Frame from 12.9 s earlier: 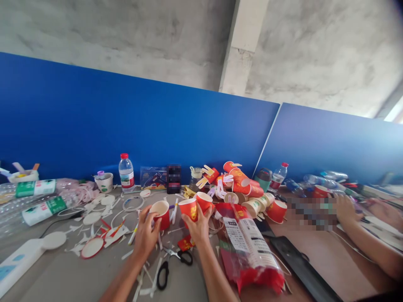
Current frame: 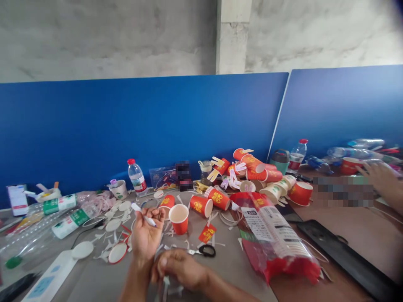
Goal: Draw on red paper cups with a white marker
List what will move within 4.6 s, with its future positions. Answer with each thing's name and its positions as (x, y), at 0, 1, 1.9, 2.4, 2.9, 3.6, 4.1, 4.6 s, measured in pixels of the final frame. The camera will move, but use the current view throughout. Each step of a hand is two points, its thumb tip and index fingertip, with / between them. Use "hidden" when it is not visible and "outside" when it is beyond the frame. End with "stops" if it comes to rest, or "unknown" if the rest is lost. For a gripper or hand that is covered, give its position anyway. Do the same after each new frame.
white marker with purple cap: (144, 216) (189, 229) (196, 223) (192, 230) (193, 232) hidden hidden (199, 229)
left hand: (138, 206)/(141, 212) (190, 234)/(187, 231) (185, 219)/(174, 211) (181, 216)/(178, 213) (177, 214)/(179, 213) (175, 212)/(175, 213) (175, 212)/(174, 213) (182, 215)/(179, 216)
right hand: (164, 256)/(167, 274) (176, 239)/(174, 243) (186, 220)/(185, 207) (184, 227)/(183, 209) (184, 228)/(187, 210) unknown

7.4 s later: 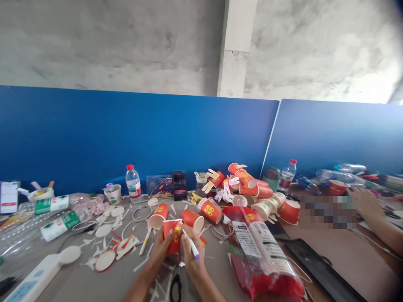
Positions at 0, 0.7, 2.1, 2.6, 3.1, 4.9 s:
white marker with purple cap: (191, 245) (191, 245) (197, 240) (194, 237) (191, 240) (194, 237)
right hand: (180, 231)/(175, 237) (182, 230)/(177, 241) (188, 224)/(183, 234) (187, 227)/(182, 228) (184, 230)/(178, 230) (185, 225)/(183, 229)

